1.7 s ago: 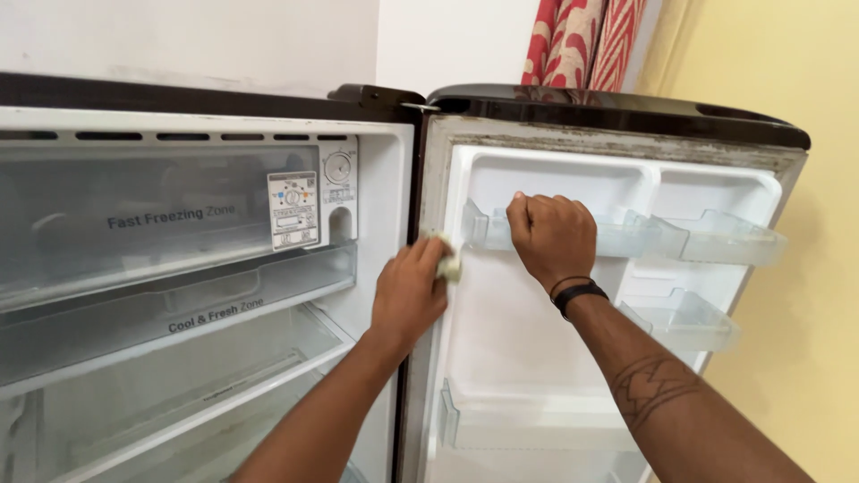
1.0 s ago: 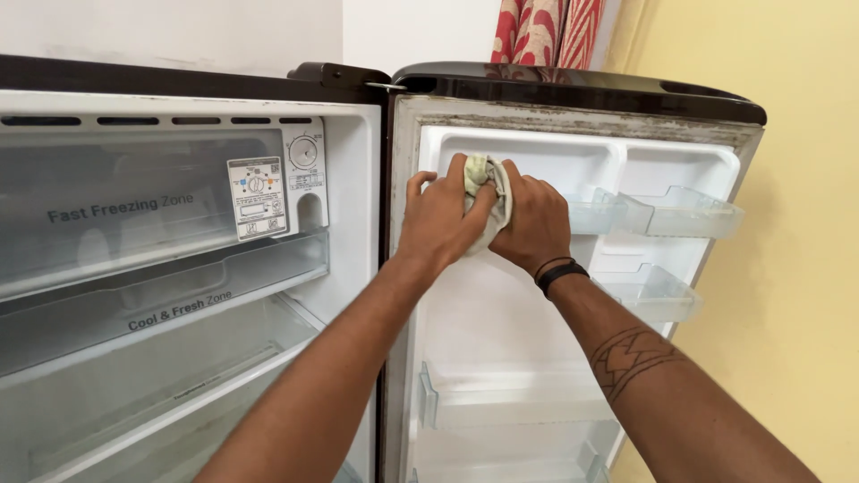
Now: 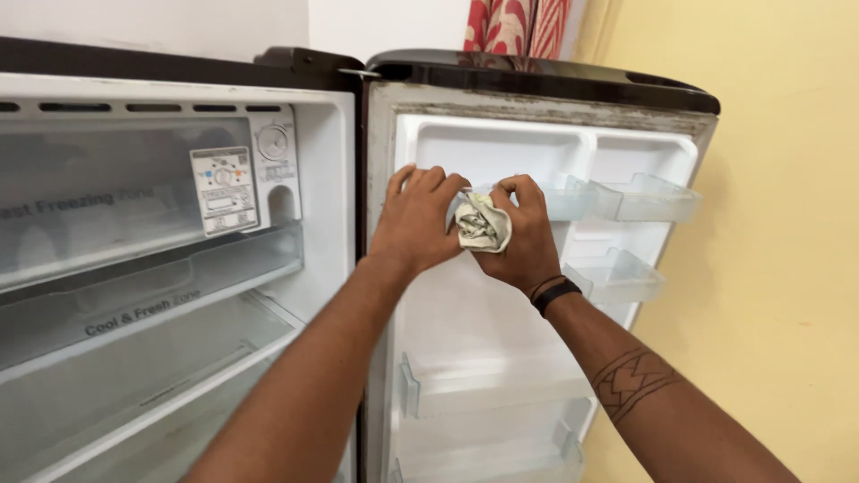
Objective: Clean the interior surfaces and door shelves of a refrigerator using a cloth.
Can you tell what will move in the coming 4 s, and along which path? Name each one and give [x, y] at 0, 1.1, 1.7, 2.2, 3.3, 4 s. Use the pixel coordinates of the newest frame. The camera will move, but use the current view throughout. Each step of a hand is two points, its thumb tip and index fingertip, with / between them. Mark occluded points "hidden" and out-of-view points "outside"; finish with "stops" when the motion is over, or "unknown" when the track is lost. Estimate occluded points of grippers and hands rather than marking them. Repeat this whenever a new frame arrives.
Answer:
crumpled pale green cloth: [482, 223] [479, 243] [471, 258] [464, 271] [553, 264] [508, 240]
refrigerator door with clear shelves: [517, 288] [517, 288] [517, 288] [534, 301] [644, 289] [599, 278]
left hand: [465, 224]/[463, 190] [468, 225]/[468, 192] [467, 225]/[467, 195] [483, 219]/[466, 194] [501, 208]/[459, 207] [486, 201]/[445, 203]
right hand: [468, 233]/[486, 205] [476, 262]/[486, 250] [438, 252]/[438, 253] [473, 287]/[484, 287] [557, 252]/[518, 265] [516, 227]/[494, 256]

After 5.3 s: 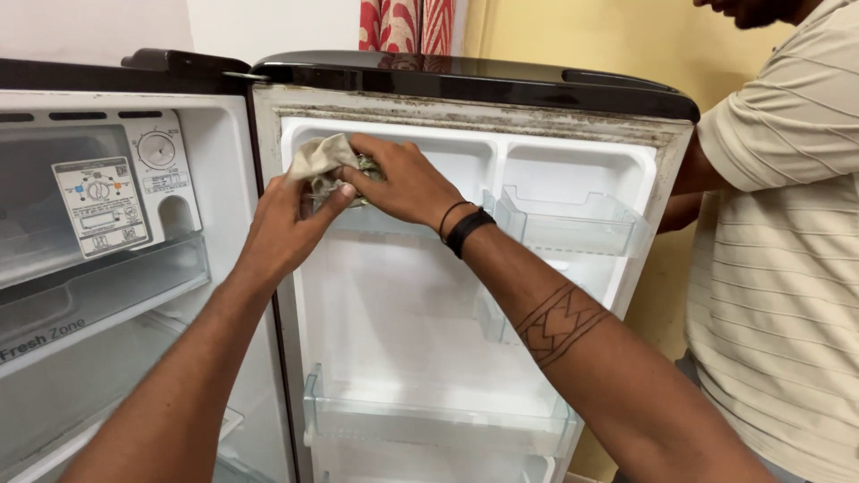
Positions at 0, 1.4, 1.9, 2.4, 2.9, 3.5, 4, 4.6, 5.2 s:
crumpled pale green cloth: [329, 166] [340, 208] [349, 201] [365, 192] [373, 177] [351, 160] [359, 186] [333, 190] [258, 195]
left hand: [351, 196]/[328, 173] [343, 244]/[355, 214] [347, 223]/[359, 169] [378, 199]/[344, 138] [368, 222]/[337, 162] [346, 192]/[335, 211] [361, 220]/[334, 201] [335, 208]/[330, 185] [265, 233]/[262, 189]
right hand: [341, 170]/[341, 156] [357, 194]/[339, 179] [362, 162]/[355, 173] [355, 141]/[348, 161] [372, 188]/[350, 145] [345, 188]/[342, 147] [361, 174]/[360, 170] [343, 193]/[336, 171] [353, 171]/[337, 185]

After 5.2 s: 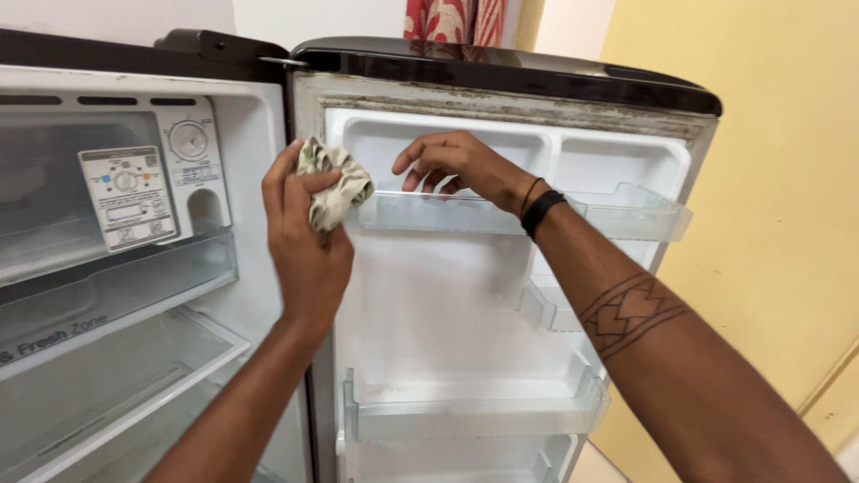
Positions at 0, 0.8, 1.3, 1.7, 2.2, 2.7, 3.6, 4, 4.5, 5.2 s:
crumpled pale green cloth: [334, 182] [319, 279] [320, 263] [313, 240] [361, 194] [416, 195] [453, 201] [574, 203] [554, 180] [559, 203]
refrigerator door with clear shelves: [486, 295] [486, 295] [486, 295] [486, 295] [486, 295] [486, 295] [464, 312] [459, 308] [452, 307] [447, 314]
left hand: [336, 220]/[342, 176] [335, 290]/[303, 284] [319, 293]/[307, 245] [326, 263]/[301, 219] [364, 222]/[343, 167] [424, 232]/[382, 169] [410, 259]/[388, 201] [399, 251]/[387, 201] [401, 253]/[386, 201] [418, 240]/[386, 206]
right hand: [422, 159]/[400, 173] [406, 185]/[414, 202] [405, 185]/[413, 202] [404, 186]/[417, 204] [401, 174]/[405, 187] [393, 202]/[414, 192] [418, 226]/[412, 200] [551, 219]/[557, 179] [547, 192]/[542, 171] [551, 194]/[559, 171]

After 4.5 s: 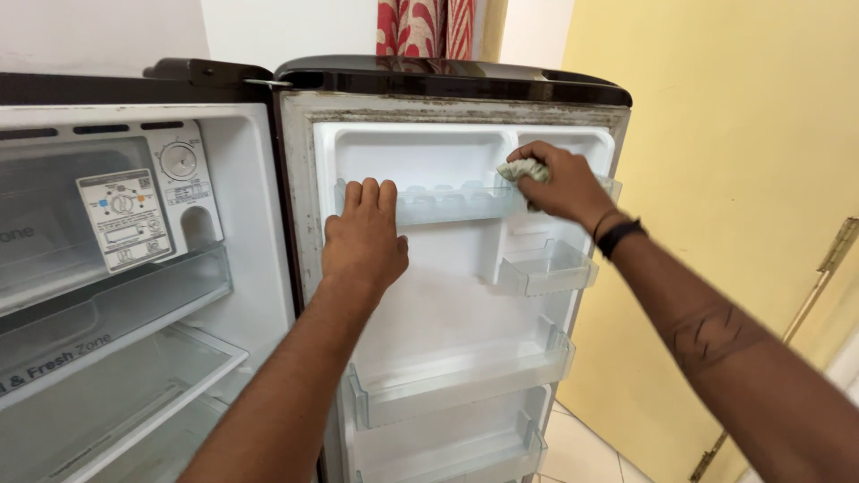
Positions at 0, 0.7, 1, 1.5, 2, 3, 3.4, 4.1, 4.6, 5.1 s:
crumpled pale green cloth: [523, 170] [530, 190] [521, 223] [521, 241] [511, 247] [496, 310] [552, 326] [603, 297] [498, 214] [369, 162]
left hand: [400, 244]/[383, 200] [414, 231]/[384, 204] [414, 231]/[384, 205] [408, 233]/[383, 202] [405, 232]/[386, 200] [398, 235]/[382, 207] [394, 230]/[381, 204] [394, 234]/[379, 209] [394, 234]/[379, 209] [428, 233]/[375, 197]
right hand: [519, 181]/[512, 164] [523, 182]/[527, 162] [519, 236]/[525, 202] [524, 252]/[522, 229] [509, 251]/[507, 232] [522, 332]/[499, 323] [565, 325]/[565, 307] [614, 295]/[624, 287] [498, 258]/[489, 244] [386, 198]/[384, 188]

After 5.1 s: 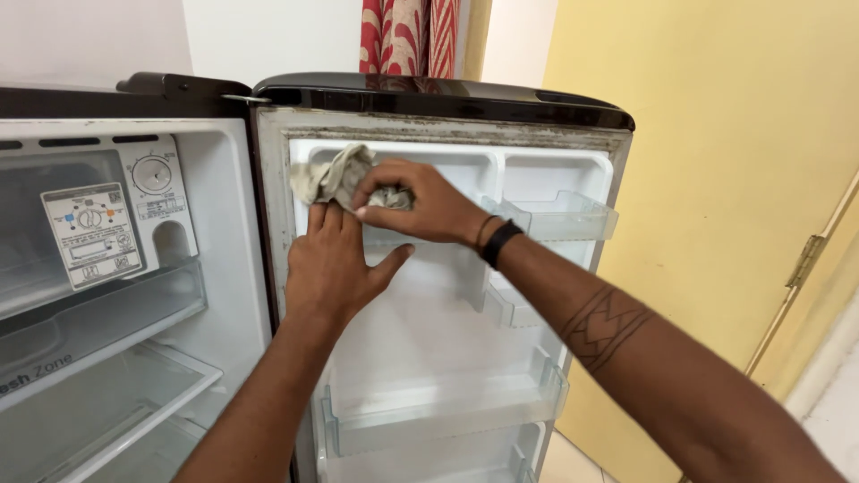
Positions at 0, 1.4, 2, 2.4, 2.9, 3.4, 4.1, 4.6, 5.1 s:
crumpled pale green cloth: [345, 180] [348, 170] [356, 186] [352, 191] [280, 215] [273, 231] [290, 298] [265, 186] [344, 189]
refrigerator door with clear shelves: [432, 314] [432, 314] [432, 314] [441, 308] [452, 307] [444, 310] stops
left hand: [406, 252]/[353, 215] [400, 224]/[337, 171] [381, 213]/[349, 189] [375, 214]/[342, 192] [300, 285]/[280, 228] [287, 290]/[279, 254] [286, 335]/[289, 296] [284, 213]/[272, 182] [344, 172]/[311, 149]
right hand: [362, 216]/[362, 206] [379, 187]/[365, 180] [390, 170]/[384, 168] [402, 195]/[408, 207] [395, 199]/[410, 212] [394, 198]/[409, 213] [397, 196]/[407, 209] [395, 195]/[408, 209] [382, 202]/[377, 162]

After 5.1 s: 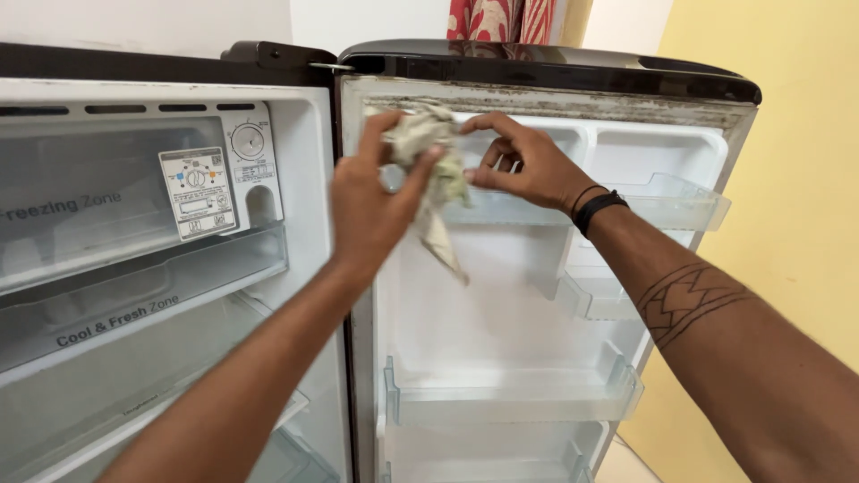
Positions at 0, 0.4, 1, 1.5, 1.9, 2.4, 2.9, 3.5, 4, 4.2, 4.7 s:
crumpled pale green cloth: [429, 161] [481, 204] [476, 208] [481, 203] [586, 197] [576, 245] [591, 209] [463, 192] [471, 190] [465, 185] [373, 157]
left hand: [431, 143]/[402, 118] [458, 162]/[452, 172] [460, 215]/[453, 187] [444, 204]/[455, 187] [440, 203]/[453, 188] [442, 204]/[454, 191] [443, 203]/[454, 191] [453, 223]/[442, 160] [457, 214]/[444, 166] [441, 212]/[436, 160] [366, 186]/[355, 143]
right hand: [466, 177]/[464, 136] [479, 176]/[470, 150] [466, 227]/[474, 167] [485, 212]/[485, 170] [590, 204]/[612, 173] [578, 258]/[580, 233] [601, 210]/[615, 178] [443, 199]/[455, 151] [501, 175]/[494, 172] [497, 173]/[492, 183] [489, 173]/[486, 191]

